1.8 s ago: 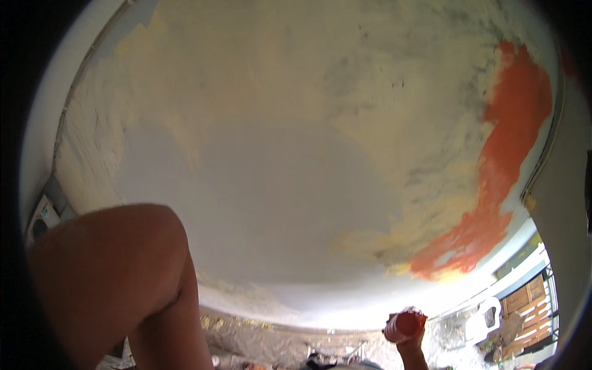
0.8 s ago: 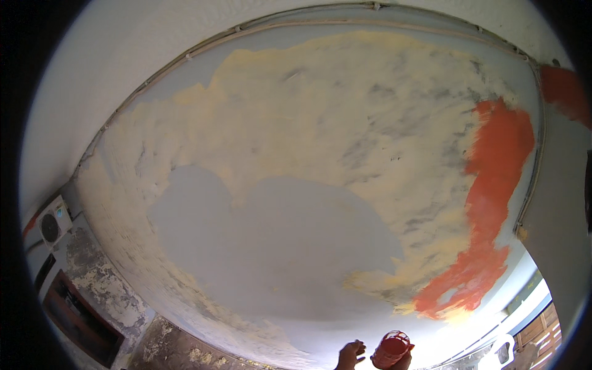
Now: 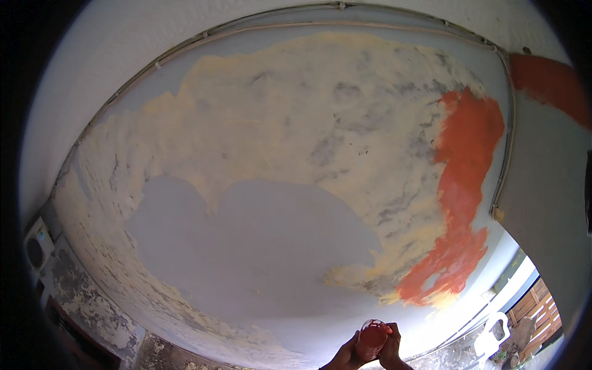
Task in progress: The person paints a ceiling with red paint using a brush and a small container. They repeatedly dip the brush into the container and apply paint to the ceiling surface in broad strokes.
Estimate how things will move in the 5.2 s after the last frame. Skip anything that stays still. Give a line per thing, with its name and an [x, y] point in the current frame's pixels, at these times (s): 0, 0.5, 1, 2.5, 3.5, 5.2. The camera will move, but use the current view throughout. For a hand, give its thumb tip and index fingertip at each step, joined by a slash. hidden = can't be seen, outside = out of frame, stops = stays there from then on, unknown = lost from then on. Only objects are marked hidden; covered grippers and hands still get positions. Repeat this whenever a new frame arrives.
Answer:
small plastic container of red paint: [372, 339] [359, 343] [351, 344] [358, 340] [359, 345] [354, 334]
paintbrush with orange-tipped handle: [388, 329] [398, 323] [419, 327] [393, 331] [382, 338] [395, 319]
left hand: [361, 331]/[377, 331] [346, 335]/[367, 334] [336, 332]/[359, 330] [331, 331]/[349, 324] [329, 333]/[347, 324] [333, 325]/[353, 318]
right hand: [384, 327]/[382, 330] [393, 320]/[391, 321] [440, 315]/[427, 322] [395, 335]/[400, 321] [370, 341]/[372, 333] [406, 318]/[405, 317]

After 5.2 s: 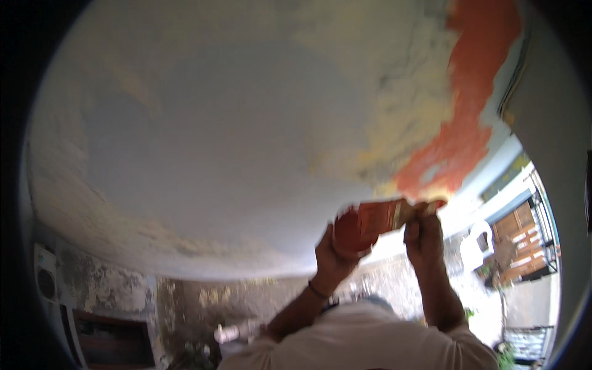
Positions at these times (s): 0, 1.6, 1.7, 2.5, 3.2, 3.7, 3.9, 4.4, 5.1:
paintbrush with orange-tipped handle: [400, 213] outside outside outside outside outside outside outside hidden
right hand: [411, 213]/[410, 211] outside outside outside outside outside outside outside unknown

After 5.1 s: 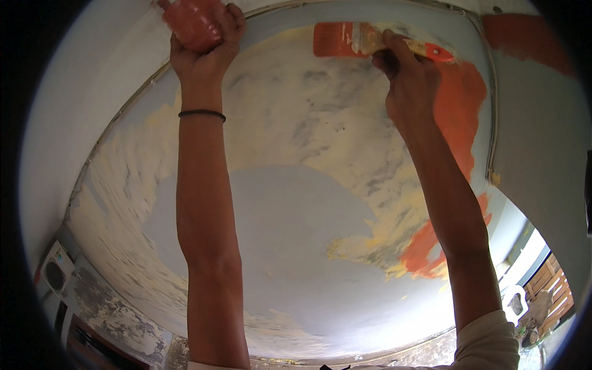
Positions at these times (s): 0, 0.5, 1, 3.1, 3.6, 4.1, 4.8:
small plastic container of red paint: [193, 22] [201, 27] [202, 26] [185, 11] [212, 1] outside outside
paintbrush with orange-tipped handle: [376, 42] [361, 17] [360, 14] [419, 30] [420, 29] [415, 36] [406, 32]
slack beige cable: [273, 9] [250, 16] [251, 14] [279, 10] [275, 6] [286, 5] [285, 6]
left hand: [179, 24]/[203, 5] [175, 13]/outside [174, 13]/outside [177, 11]/outside [190, 9]/outside stops
right hand: [390, 35]/[389, 36] [367, 10]/[373, 10] [365, 8]/[372, 7] [418, 44]/[411, 30] [416, 43]/[409, 27] [412, 53]/[406, 36] [405, 48]/[394, 31]

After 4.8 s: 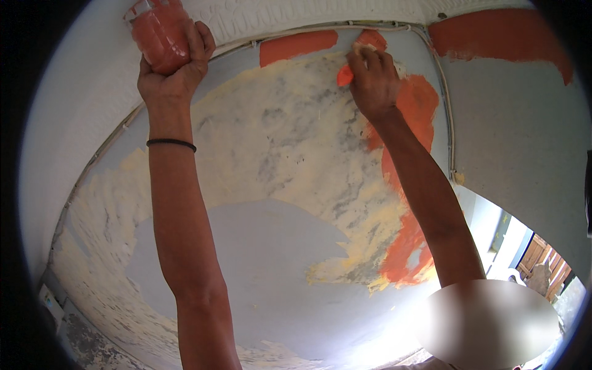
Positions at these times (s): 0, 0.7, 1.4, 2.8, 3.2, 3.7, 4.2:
paintbrush with orange-tipped handle: [362, 53] [340, 46] [289, 84] [383, 50] [356, 69] [337, 43] [281, 56]
left hand: [152, 48]/[177, 23] [150, 49]/[176, 23] [149, 53]/[175, 29] [141, 42]/[169, 23] [151, 50]/[174, 25] stops
right hand: [362, 69]/[350, 53] [348, 52]/[336, 40] [303, 99]/[284, 88] [377, 73]/[376, 48] [363, 86]/[349, 69] [341, 53]/[333, 41] [292, 60]/[287, 55]

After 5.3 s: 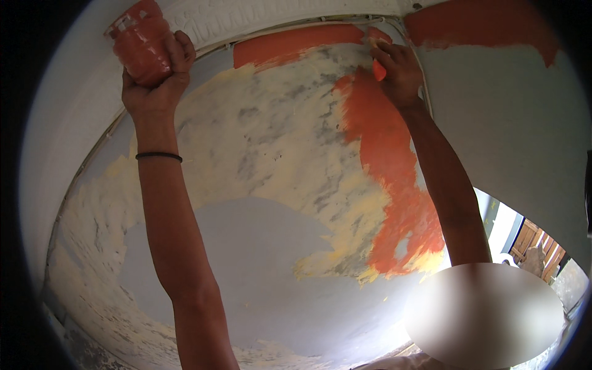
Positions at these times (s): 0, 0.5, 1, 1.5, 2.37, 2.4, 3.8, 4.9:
small plastic container of red paint: [142, 43] [139, 44] [145, 60] [225, 224] [310, 324] [310, 324] [313, 330] [298, 334]
paintbrush with orange-tipped handle: [377, 50] [362, 40] [391, 55] [406, 26] [383, 11] [383, 11] [244, 111] [224, 85]
slack beige cable: [213, 45] [211, 46] [220, 61] stops
left hand: [133, 61]/[157, 34] [132, 57]/[158, 30] [135, 74]/[161, 49] [209, 230]/[237, 206] [291, 320]/[310, 309] [292, 321]/[310, 309] [294, 332]/[308, 318] [277, 336]/[295, 323]
right hand: [381, 65]/[371, 48] [362, 54]/[351, 35] [379, 61]/[382, 48] [411, 29]/[407, 21] [382, 11]/[382, 8] [380, 11]/[383, 8] [253, 107]/[253, 100] [219, 81]/[231, 73]

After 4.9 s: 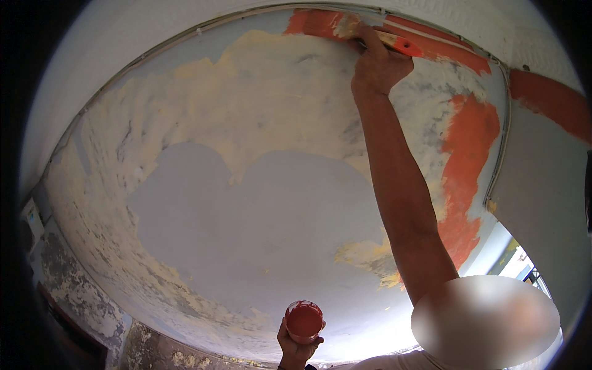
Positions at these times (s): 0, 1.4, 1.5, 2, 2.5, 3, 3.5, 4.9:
paintbrush with orange-tipped handle: [363, 32] [406, 75] [360, 74] [315, 48] [330, 44] [362, 42] [399, 51] [290, 49]
left hand: [280, 317]/[304, 308] [283, 319]/[303, 310] [282, 318]/[302, 309] [286, 318]/[308, 310] [288, 320]/[311, 313] [291, 320]/[312, 312] [293, 320]/[314, 312] [285, 323]/[305, 315]
right hand: [361, 26]/[373, 26] [405, 85]/[412, 73] [361, 97]/[359, 87] [320, 65]/[309, 57] [338, 46]/[320, 45] [364, 51]/[355, 40] [408, 60]/[396, 50] [299, 49]/[287, 40]

